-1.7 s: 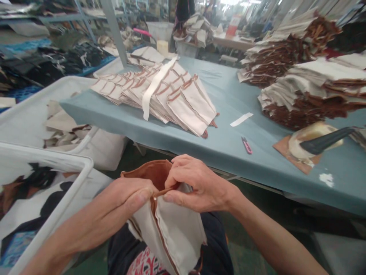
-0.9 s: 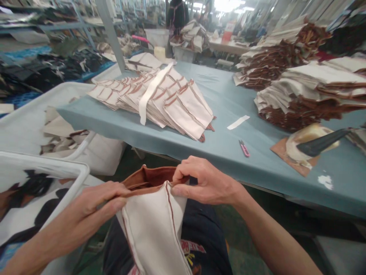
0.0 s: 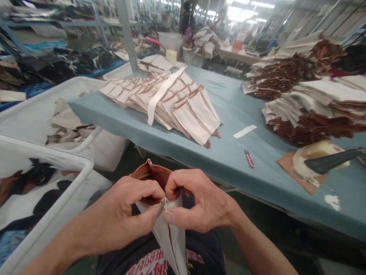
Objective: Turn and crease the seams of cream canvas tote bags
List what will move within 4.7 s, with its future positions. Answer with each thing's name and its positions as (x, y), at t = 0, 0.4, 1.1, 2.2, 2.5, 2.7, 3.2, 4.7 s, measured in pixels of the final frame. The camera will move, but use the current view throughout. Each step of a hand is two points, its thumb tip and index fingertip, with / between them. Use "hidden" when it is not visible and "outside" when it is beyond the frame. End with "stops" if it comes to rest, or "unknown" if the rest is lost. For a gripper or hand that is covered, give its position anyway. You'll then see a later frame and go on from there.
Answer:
cream canvas bag with brown lining: (169, 228) (160, 227) (158, 232) (165, 240) (164, 245) (164, 242) (163, 230) (170, 235)
left hand: (155, 200)/(161, 213) (153, 203)/(156, 224) (152, 208)/(150, 236) (149, 211)/(151, 230) (149, 210)/(151, 225) (151, 207)/(153, 223) unknown
right hand: (161, 216)/(175, 206) (147, 225)/(168, 210) (159, 214)/(167, 215) (165, 216)/(166, 218) (163, 216)/(164, 216) (163, 215)/(169, 216) (158, 216)/(162, 215) (174, 218)/(178, 222)

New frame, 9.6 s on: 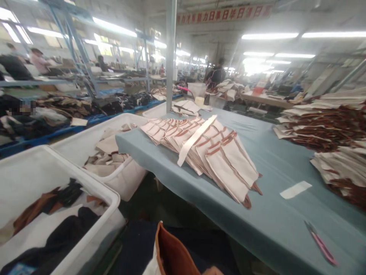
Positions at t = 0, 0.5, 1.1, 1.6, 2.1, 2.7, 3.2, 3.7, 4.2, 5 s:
cream canvas bag with brown lining: (233, 168) (233, 168) (233, 168) (233, 168) (234, 168) (252, 172) outside outside outside outside

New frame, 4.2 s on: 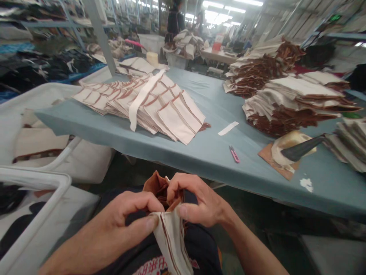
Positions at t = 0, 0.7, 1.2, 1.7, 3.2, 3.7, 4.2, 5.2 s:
cream canvas bag with brown lining: (170, 225) (165, 246) (164, 248) (136, 215) hidden hidden (188, 197) (145, 217)
short white fabric strip: (228, 128) (228, 128) (228, 128) (228, 128) (228, 128) (220, 130) (199, 176) (154, 225)
left hand: (161, 213)/(157, 230) (157, 227)/(152, 241) (150, 224)/(137, 245) (146, 211)/(152, 226) unknown
right hand: (170, 214)/(172, 203) (155, 228)/(166, 225) (152, 222)/(160, 223) (142, 221)/(149, 208) (219, 134)/(222, 132) (218, 133)/(216, 138) (209, 177)/(204, 185) outside/(195, 274)

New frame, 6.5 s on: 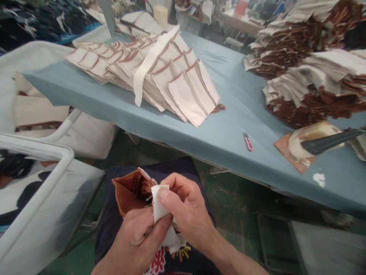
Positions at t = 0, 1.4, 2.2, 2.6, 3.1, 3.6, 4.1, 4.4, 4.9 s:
cream canvas bag with brown lining: (143, 205) (157, 216) (157, 213) (142, 212) (143, 202) (145, 194) (138, 196) stops
short white fabric strip: (162, 210) (188, 212) (181, 204) (166, 217) (163, 216) (168, 209) (157, 211) (154, 210) (151, 204)
left hand: (170, 212)/(167, 241) (159, 199)/(152, 209) (139, 193)/(148, 188) (123, 197)/(132, 221) (147, 204)/(152, 212) (157, 194)/(169, 199) (150, 194)/(162, 210) (148, 196)/(159, 211) (145, 193)/(159, 199)
right hand: (155, 192)/(161, 202) (196, 208)/(181, 213) (168, 195)/(173, 200) (160, 208)/(162, 217) (150, 210)/(162, 216) (157, 198)/(169, 202) (153, 193)/(163, 198) (153, 192)/(162, 198) (152, 184)/(161, 195)

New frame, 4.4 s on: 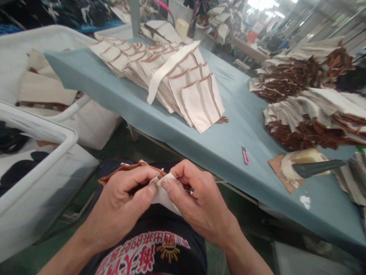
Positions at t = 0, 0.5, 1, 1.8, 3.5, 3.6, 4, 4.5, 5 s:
cream canvas bag with brown lining: (146, 183) (146, 182) (152, 200) (161, 222) (159, 225) (159, 228) (155, 233) (152, 238) (157, 240)
short white fabric strip: (168, 193) (163, 189) (161, 201) (174, 241) (154, 249) (150, 248) (165, 251) (171, 265) (157, 268)
left hand: (158, 183)/(165, 199) (155, 181)/(165, 189) (147, 188)/(162, 188) (161, 210)/(160, 222) (145, 202)/(154, 201) unknown
right hand: (162, 181)/(168, 188) (162, 174)/(166, 186) (152, 185)/(170, 194) (157, 219)/(172, 212) (158, 202)/(162, 205) (154, 205)/(160, 209) (163, 189)/(165, 208) (154, 225)/(172, 222) (143, 243)/(163, 241)

